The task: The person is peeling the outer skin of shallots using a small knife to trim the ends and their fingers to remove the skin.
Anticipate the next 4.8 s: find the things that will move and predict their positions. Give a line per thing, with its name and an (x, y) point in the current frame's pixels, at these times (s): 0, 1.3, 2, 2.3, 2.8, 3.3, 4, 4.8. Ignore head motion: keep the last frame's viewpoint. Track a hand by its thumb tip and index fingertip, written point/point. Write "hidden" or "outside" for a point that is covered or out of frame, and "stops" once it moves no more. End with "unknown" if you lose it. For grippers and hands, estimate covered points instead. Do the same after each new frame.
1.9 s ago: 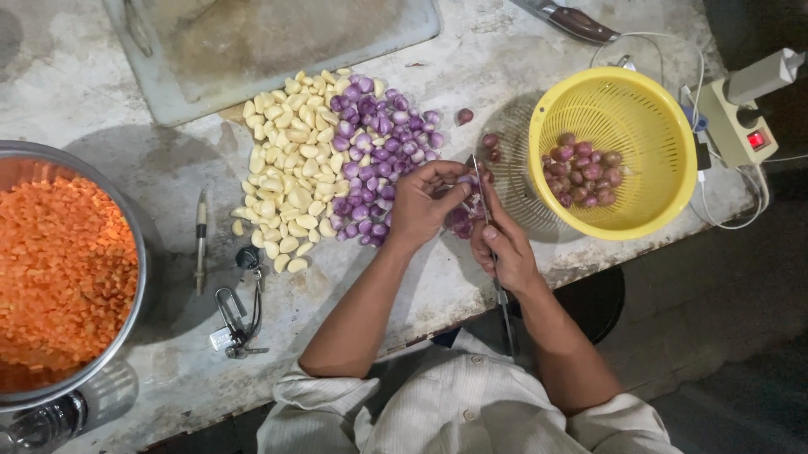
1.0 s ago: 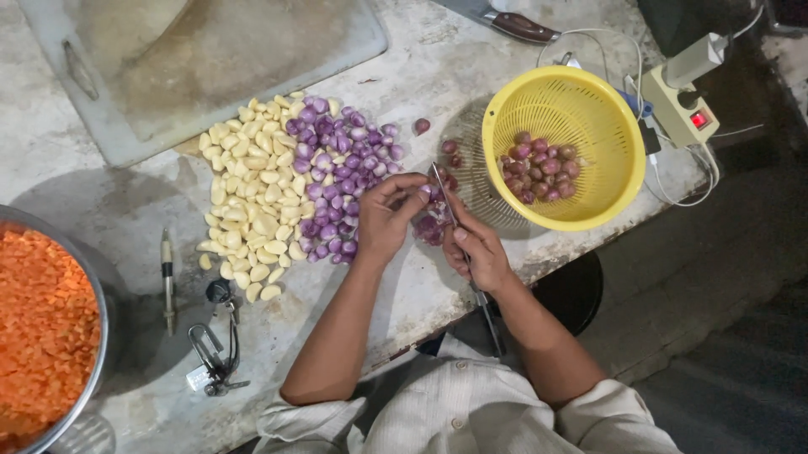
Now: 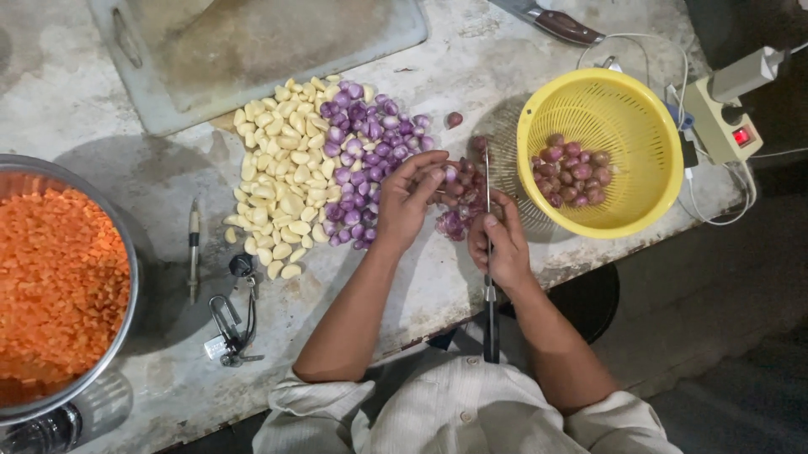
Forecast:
left hand: (439, 172)/(444, 155) (466, 186)/(473, 174) (471, 199)/(479, 173) (466, 198)/(470, 170) (472, 198)/(465, 175) (478, 201)/(473, 182) (462, 189)/(459, 169) (469, 198)/(464, 178)
right hand: (495, 215)/(488, 188) (505, 215)/(505, 192) (499, 220)/(496, 187) (490, 225)/(489, 182) (489, 227)/(487, 186) (493, 227)/(491, 190) (502, 218)/(499, 186) (479, 230)/(477, 190)

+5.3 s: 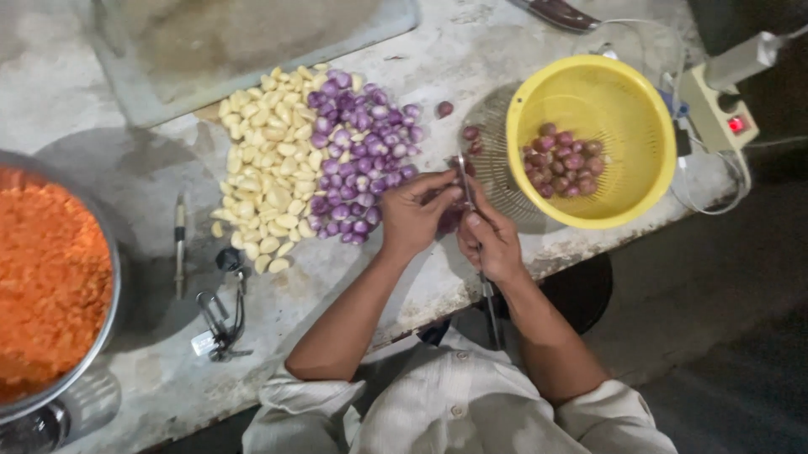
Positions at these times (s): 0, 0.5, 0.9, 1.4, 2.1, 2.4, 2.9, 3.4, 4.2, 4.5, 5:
small reddish-purple shallot: (457, 182) (455, 179) (451, 170) (448, 176) (448, 175) (446, 178) (449, 180) (443, 173) (445, 168) (445, 178) (447, 178)
left hand: (461, 192)/(454, 173) (457, 189)/(450, 167) (454, 177)/(452, 159) (444, 175)/(445, 164) (448, 185)/(445, 166) (448, 186)/(443, 170) (450, 188)/(444, 171) (437, 177)/(441, 162) (441, 174)/(441, 160) (444, 180)/(444, 170) (449, 180)/(447, 172)

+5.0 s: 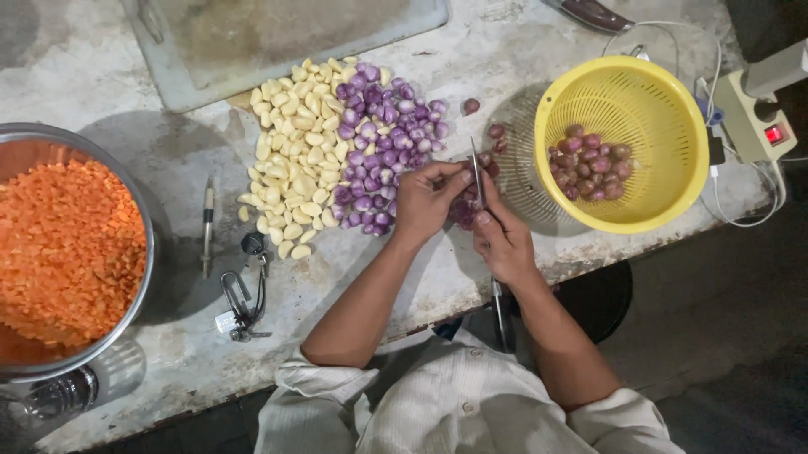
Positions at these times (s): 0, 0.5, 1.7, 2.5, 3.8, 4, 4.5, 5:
right hand: (485, 213)/(485, 177) (492, 216)/(493, 174) (500, 214)/(493, 176) (502, 212)/(499, 175) (488, 215)/(487, 180) (495, 213)/(495, 172) (484, 214)/(485, 177) (494, 211)/(490, 176)

